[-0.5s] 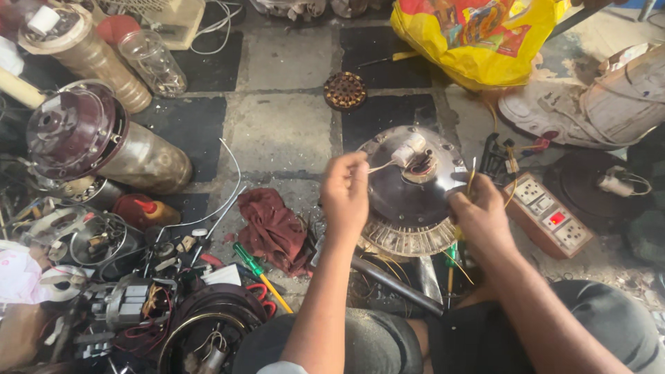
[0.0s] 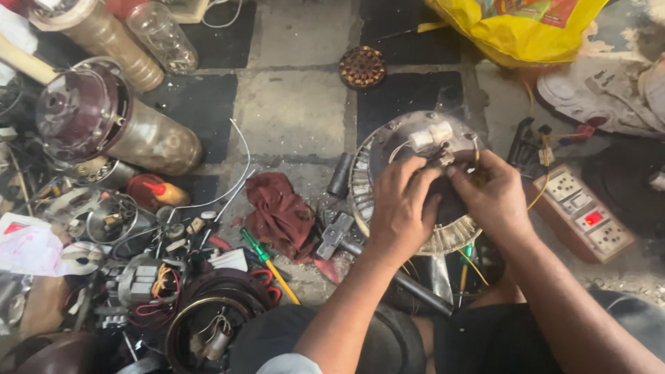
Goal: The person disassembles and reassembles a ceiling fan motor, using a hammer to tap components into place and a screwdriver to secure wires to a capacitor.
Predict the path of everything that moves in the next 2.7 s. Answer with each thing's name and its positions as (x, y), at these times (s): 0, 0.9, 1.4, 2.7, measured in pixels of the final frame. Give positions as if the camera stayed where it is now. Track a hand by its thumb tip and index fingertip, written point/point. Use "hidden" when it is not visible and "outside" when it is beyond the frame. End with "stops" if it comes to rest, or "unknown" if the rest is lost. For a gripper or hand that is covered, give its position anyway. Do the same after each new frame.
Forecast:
yellow power test wires: (476, 158) (496, 225) (490, 122) (451, 170)
round ceiling fan motor with white capacitor: (426, 171) (452, 190) (426, 175) (427, 171)
left hand: (437, 197)/(433, 169) (407, 240)/(401, 234) (457, 166)/(418, 142) (425, 157)/(408, 138)
right hand: (447, 174)/(451, 161) (491, 246)/(494, 225) (509, 136)/(493, 122) (455, 183)/(452, 162)

